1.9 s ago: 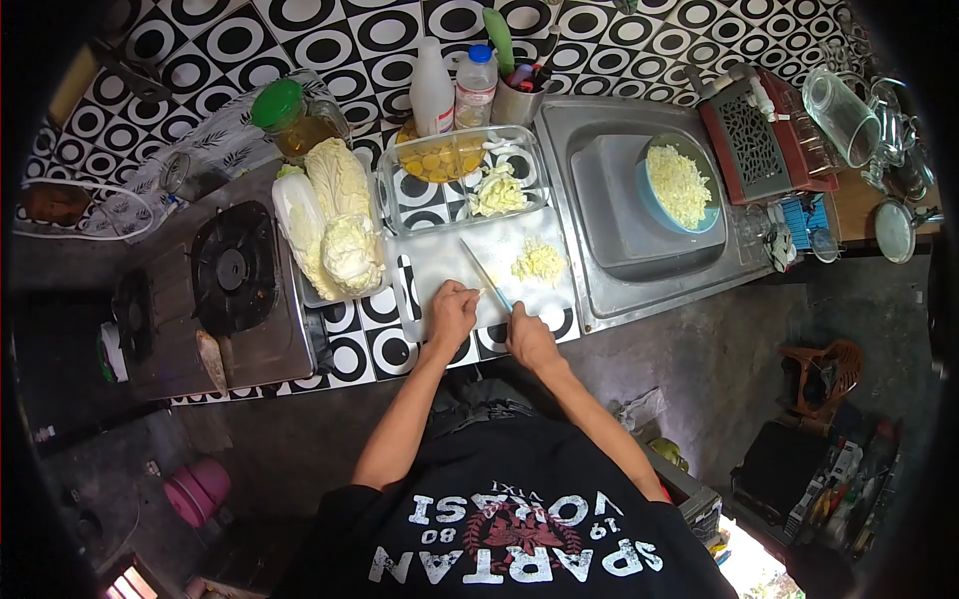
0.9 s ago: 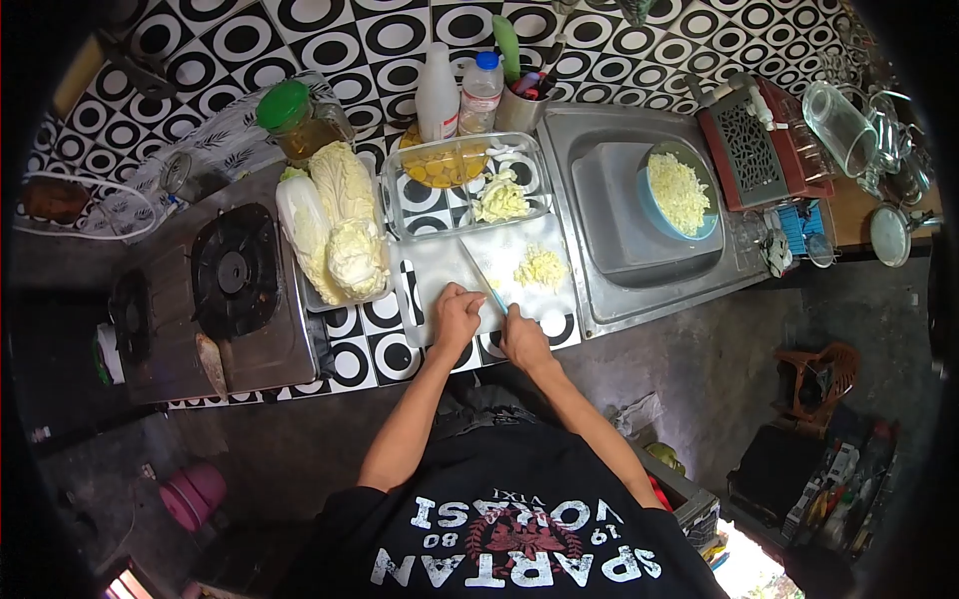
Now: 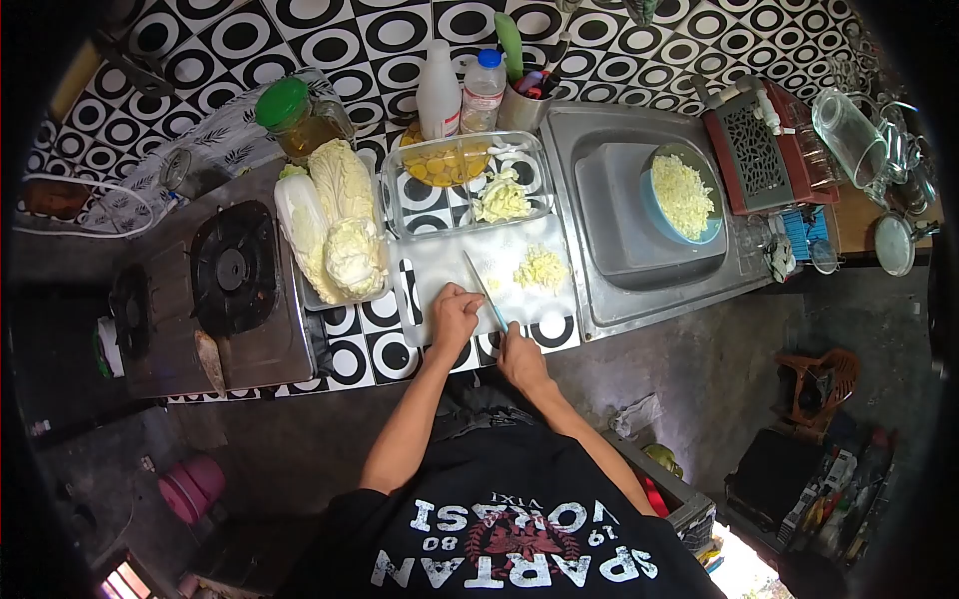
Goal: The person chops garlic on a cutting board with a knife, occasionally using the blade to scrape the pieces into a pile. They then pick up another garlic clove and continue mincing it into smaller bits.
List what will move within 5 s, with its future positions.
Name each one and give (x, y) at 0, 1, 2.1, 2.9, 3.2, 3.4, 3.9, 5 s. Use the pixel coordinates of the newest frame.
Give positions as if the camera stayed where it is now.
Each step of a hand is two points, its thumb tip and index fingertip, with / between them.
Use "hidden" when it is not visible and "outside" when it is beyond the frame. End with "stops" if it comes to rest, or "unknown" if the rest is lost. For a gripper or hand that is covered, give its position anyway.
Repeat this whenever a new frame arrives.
knife with blue handle: (491, 302) (490, 295) (485, 294) (482, 302) (484, 294) (484, 307) (526, 280) (603, 288)
left hand: (477, 305)/(481, 296) (481, 302)/(478, 297) (477, 304)/(476, 298) (474, 306)/(475, 302) (473, 305)/(475, 300) (458, 305)/(460, 296) (465, 325)/(463, 314) (525, 310)/(532, 275)
right hand: (503, 339)/(512, 339) (500, 327)/(510, 327) (493, 332)/(504, 327) (488, 338)/(501, 336) (493, 328)/(505, 326) (497, 340)/(509, 339) (540, 315)/(549, 315) (642, 306)/(639, 295)

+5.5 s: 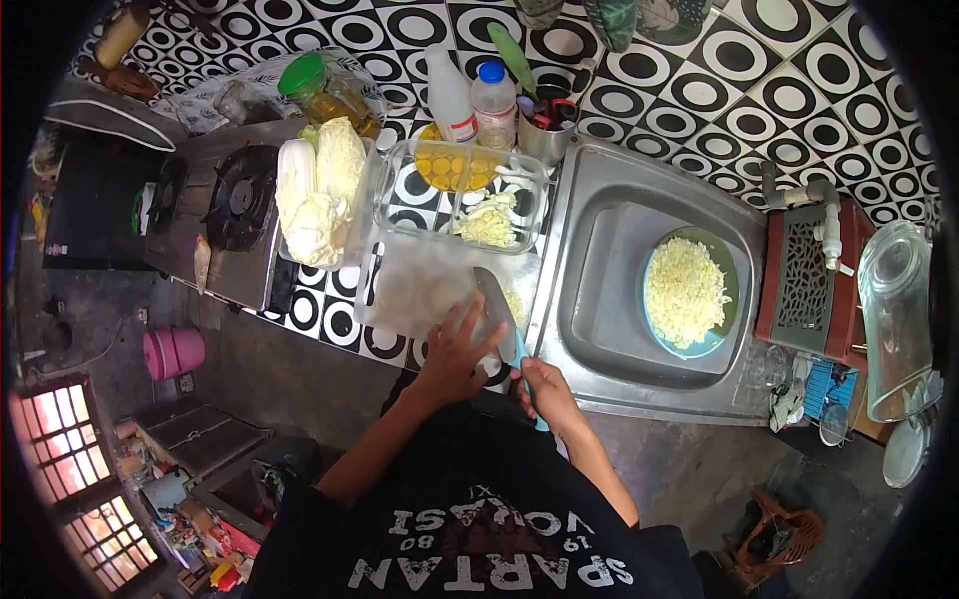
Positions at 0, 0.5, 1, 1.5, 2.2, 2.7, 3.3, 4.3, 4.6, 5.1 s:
knife with blue handle: (511, 337) (512, 344) (533, 337) (540, 339) (564, 352) (510, 352) (484, 353) (467, 330) (456, 341) (467, 352)
garlic clove: hidden hidden hidden hidden hidden hidden hidden (425, 240) (434, 295) (439, 308)
left hand: (479, 370)/(509, 329) (462, 317)/(481, 299) (476, 316)/(480, 303) (496, 277)/(495, 256) (475, 209)/(474, 203) (433, 217)/(433, 209) (426, 202)/(428, 198) (428, 244)/(415, 230) (438, 309)/(422, 284) (425, 314)/(438, 309)
right hand: (526, 358)/(513, 376) (534, 376)/(536, 381) (547, 367)/(549, 356) (548, 365)/(548, 357) (564, 384)/(566, 375) (507, 384)/(516, 375) (484, 389)/(498, 377) (469, 364)/(481, 349) (453, 364)/(469, 357) (465, 388)/(475, 379)

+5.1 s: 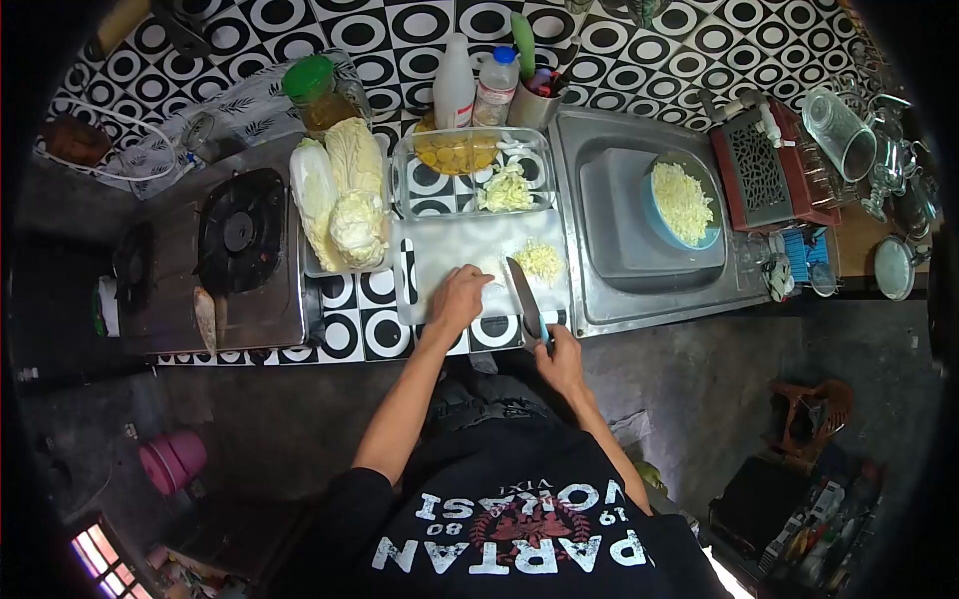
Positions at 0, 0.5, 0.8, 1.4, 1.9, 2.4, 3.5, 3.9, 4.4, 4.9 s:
knife with blue handle: (530, 308) (511, 296) (503, 298) (531, 291) (521, 295) (518, 297) (513, 286) (504, 273) (508, 283) (507, 284)
left hand: (479, 288)/(490, 280) (482, 282)/(483, 276) (482, 281)/(483, 277) (484, 267)/(479, 253) (504, 281)/(499, 276) (504, 278)/(499, 275) (498, 281)/(497, 277) stops
right hand: (541, 342)/(545, 331) (530, 334)/(532, 315) (520, 338)/(516, 308) (542, 328)/(542, 303) (535, 329)/(535, 306) (535, 339)/(531, 309) (527, 320)/(526, 297) (522, 316)/(518, 285) (525, 318)/(523, 294) (522, 321)/(520, 297)

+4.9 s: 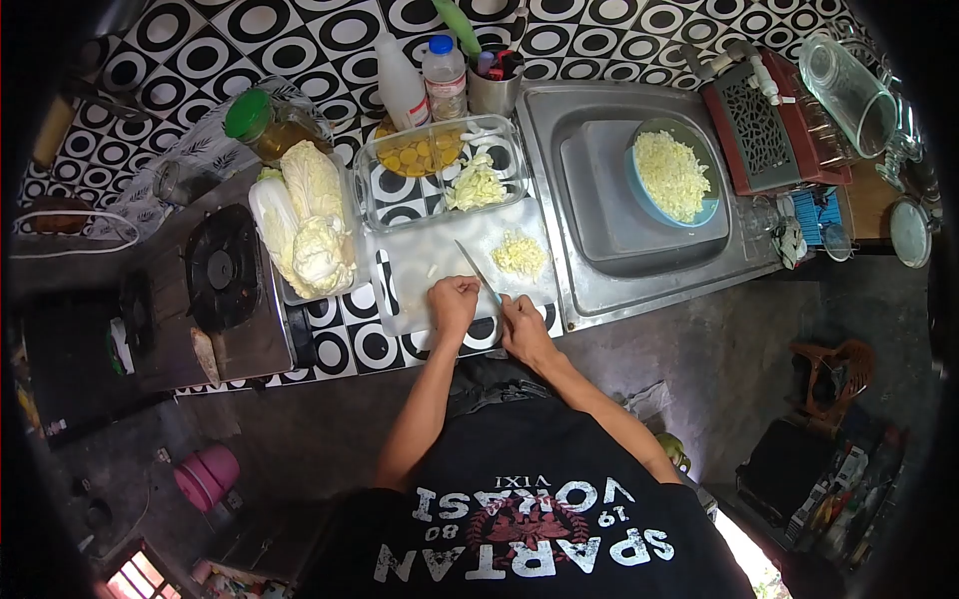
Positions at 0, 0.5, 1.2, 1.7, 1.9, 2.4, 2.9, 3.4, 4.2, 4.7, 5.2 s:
knife with blue handle: (487, 285) (481, 282) (485, 285) (481, 283) (474, 274) (501, 274) (496, 273) (499, 321) (527, 326) (518, 323) (510, 292)
garlic clove: (478, 280) (478, 282) (476, 280) (477, 281) (479, 282) (487, 276) (472, 274) (491, 303) (462, 263) (453, 260) (453, 288)
left hand: (474, 283)/(474, 278) (475, 282)/(473, 278) (471, 286)/(473, 280) (474, 283)/(473, 279) (473, 282)/(472, 279) (495, 281)/(482, 263) (471, 276)/(473, 264) (489, 314)/(492, 299) (465, 261)/(465, 255) (461, 255)/(458, 252) (458, 285)/(459, 283)
right hand: (506, 322)/(502, 297) (503, 327)/(499, 291) (506, 320)/(501, 296) (502, 328)/(498, 295) (499, 316)/(492, 288) (530, 315)/(523, 292) (530, 307)/(521, 289) (523, 332)/(516, 319) (551, 346)/(550, 334) (540, 342)/(541, 331) (528, 312)/(530, 301)

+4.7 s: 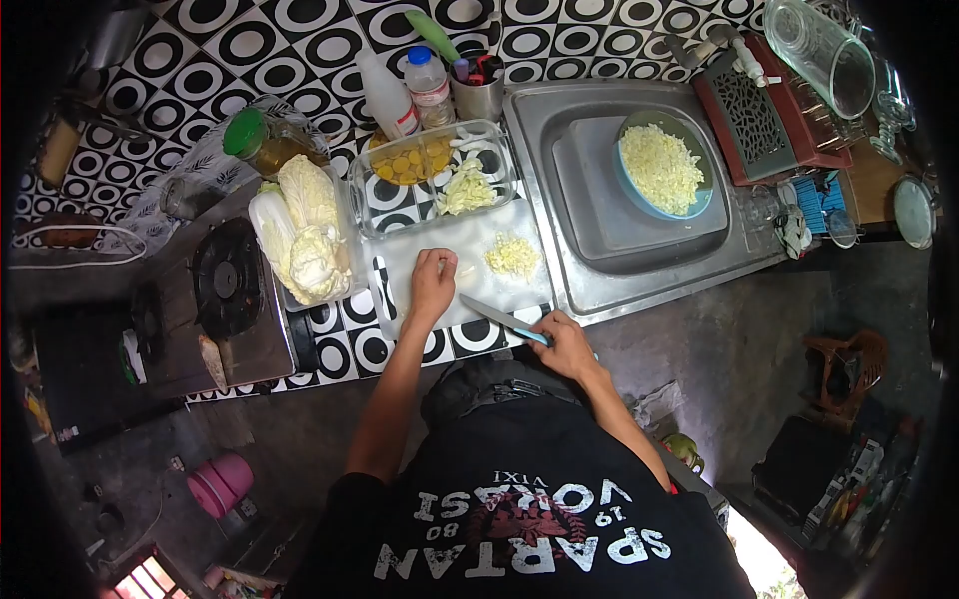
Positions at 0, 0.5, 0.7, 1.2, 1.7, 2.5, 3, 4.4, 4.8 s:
knife with blue handle: (511, 323) (502, 292) (494, 303) (488, 305) (483, 302) (477, 296) (488, 295) (485, 317) (495, 284)
garlic clove: (445, 264) (448, 292) (449, 298) (468, 297) (469, 296) (470, 293) (475, 296) hidden hidden
left hand: (453, 258)/(450, 256) (453, 288)/(454, 286) (451, 296)/(451, 295) (463, 293)/(467, 297) (465, 293)/(468, 295) (466, 290)/(468, 298) (471, 294)/(470, 295) (434, 273)/(434, 258) (430, 282)/(428, 277)
right hand: (534, 342)/(535, 331) (521, 312)/(522, 301) (514, 319)/(516, 310) (508, 330)/(507, 316) (504, 326)/(502, 311) (496, 331)/(491, 310) (512, 323)/(502, 302) (513, 346)/(504, 328) (503, 322)/(504, 291)

